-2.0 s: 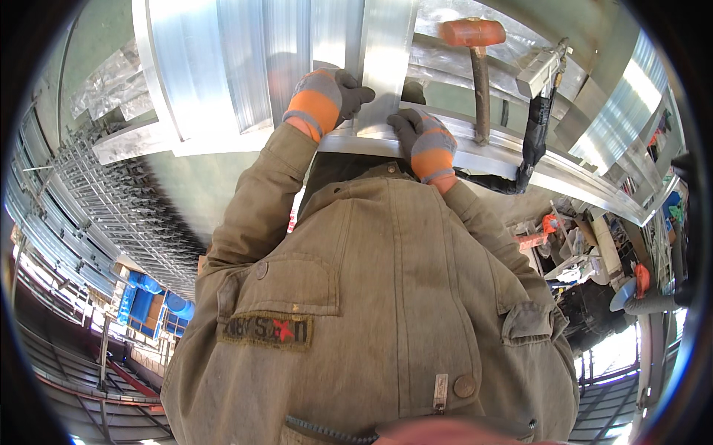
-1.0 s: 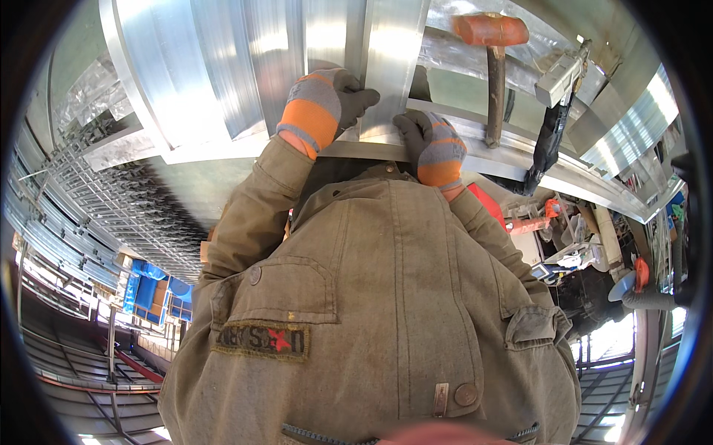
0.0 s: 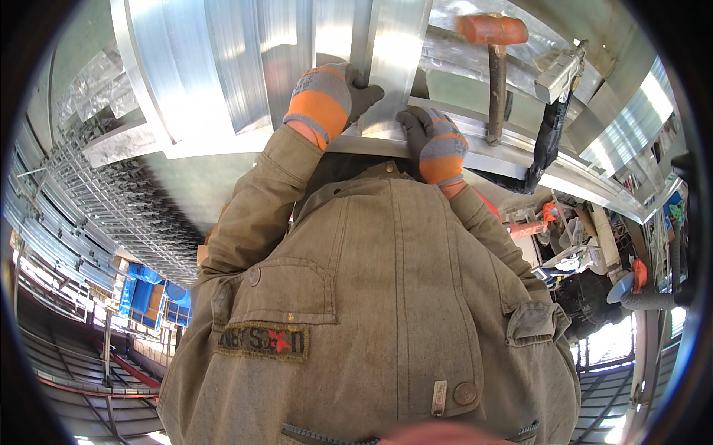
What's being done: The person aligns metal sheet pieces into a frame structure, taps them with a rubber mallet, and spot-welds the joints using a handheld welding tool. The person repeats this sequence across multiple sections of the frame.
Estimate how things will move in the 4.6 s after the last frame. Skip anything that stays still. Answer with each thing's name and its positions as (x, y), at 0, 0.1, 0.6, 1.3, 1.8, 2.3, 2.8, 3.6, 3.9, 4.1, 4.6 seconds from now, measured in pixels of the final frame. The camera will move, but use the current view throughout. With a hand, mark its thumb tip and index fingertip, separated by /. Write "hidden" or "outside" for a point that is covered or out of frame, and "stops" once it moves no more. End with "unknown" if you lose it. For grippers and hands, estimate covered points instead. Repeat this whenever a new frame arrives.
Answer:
orange rubber mallet: (497, 59) (497, 59) (497, 59) (497, 59) (497, 59) (496, 58) (499, 23) hidden hidden hidden (563, 46)
aluminium slat: (398, 44) (396, 45) (394, 46) (395, 45) outside outside outside outside outside outside outside
left hand: (378, 90)/(354, 105) (378, 93)/(355, 103) (378, 92)/(356, 96) (377, 91)/(355, 100) (372, 85)/(355, 83) (374, 81)/(359, 90) (373, 83)/(354, 85) (372, 87)/(359, 90) (371, 87)/(357, 87) (371, 86)/(358, 90) (371, 79)/(351, 83)
right hand: (406, 119)/(407, 113) (412, 114)/(413, 109) (405, 114)/(407, 110) (404, 114)/(409, 110) (403, 111)/(410, 109) (491, 97)/(527, 84) (506, 79)/(522, 69) unknown

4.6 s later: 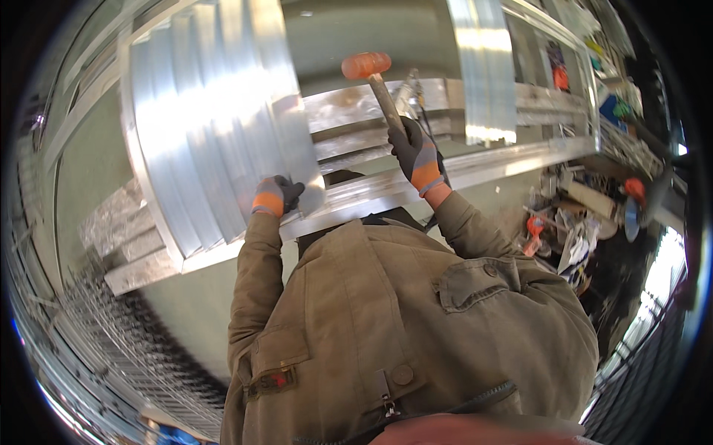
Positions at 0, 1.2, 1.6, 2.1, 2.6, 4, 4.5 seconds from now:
orange rubber mallet: (379, 89) (525, 116) (523, 125) stops
handheld welding gun: (410, 100) (410, 100) (410, 100) (407, 106) (445, 127) (350, 172) (349, 176)
aluminium slat: (281, 89) (279, 110) (288, 133) (294, 148) (297, 155) (299, 165) (299, 163)
right hand: (392, 131)/(393, 124) (526, 132)/(533, 128) (412, 152)/(423, 122) (412, 137)/(419, 105) (437, 152)/(431, 137) (374, 179)/(361, 167) (369, 185)/(355, 173)

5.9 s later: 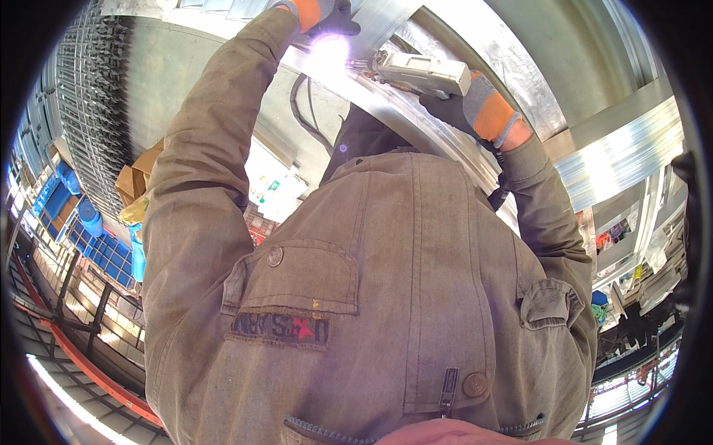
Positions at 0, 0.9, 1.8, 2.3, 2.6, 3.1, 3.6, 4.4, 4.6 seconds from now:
handheld welding gun: (420, 72) (428, 78) (433, 83) (511, 144) (545, 218) (522, 253) (524, 248) (543, 183) (540, 173)
aluminium slat: (382, 16) (382, 15) (385, 16) outside stops
aluminium slat: hidden hidden hidden hidden hidden (595, 132) (576, 80) outside outside
left hand: (354, 25)/(333, 23) (347, 16)/(324, 17) (351, 26)/(328, 26) (364, 22)/(337, 15) (505, 118)/(491, 99) (549, 154)/(538, 121) (526, 81)/(525, 87) (402, 34)/(389, 35) (397, 33)/(383, 34)
right hand: (425, 103)/(422, 82) (431, 108)/(429, 87) (442, 114)/(441, 96) (496, 166)/(505, 148) (523, 217)/(537, 214) (506, 247)/(512, 248) (509, 244)/(513, 245) (521, 187)/(531, 183) (517, 178)/(530, 174)

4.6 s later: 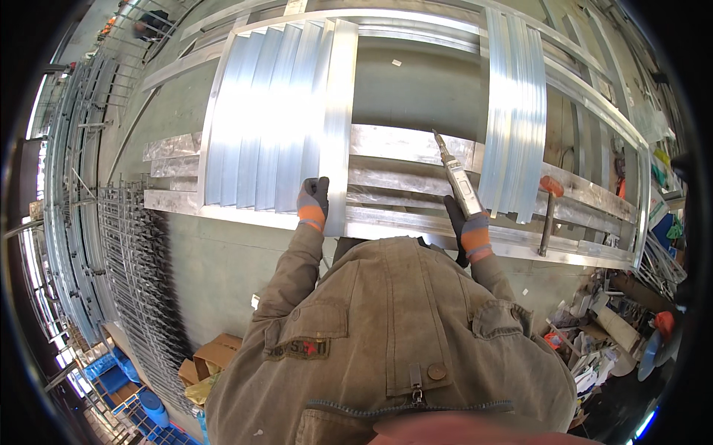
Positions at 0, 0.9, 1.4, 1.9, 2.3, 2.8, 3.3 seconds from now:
handheld welding gun: (461, 185) (457, 185) (454, 185) (452, 185) (452, 189) (457, 206) (456, 215)
aluminium slat: (339, 120) (348, 117) (347, 117) (348, 118) (343, 137) (346, 148) (346, 153)
left hand: (326, 178)/(323, 184) (333, 168)/(330, 175) (333, 167)/(329, 175) (334, 167)/(329, 174) (336, 168)/(327, 173) (343, 170)/(331, 175) (341, 172)/(330, 177)
right hand: (449, 202)/(458, 193) (450, 209)/(460, 198) (446, 206)/(455, 195) (443, 204)/(451, 193) (439, 207)/(445, 195) (441, 222)/(446, 215) (441, 228)/(447, 217)

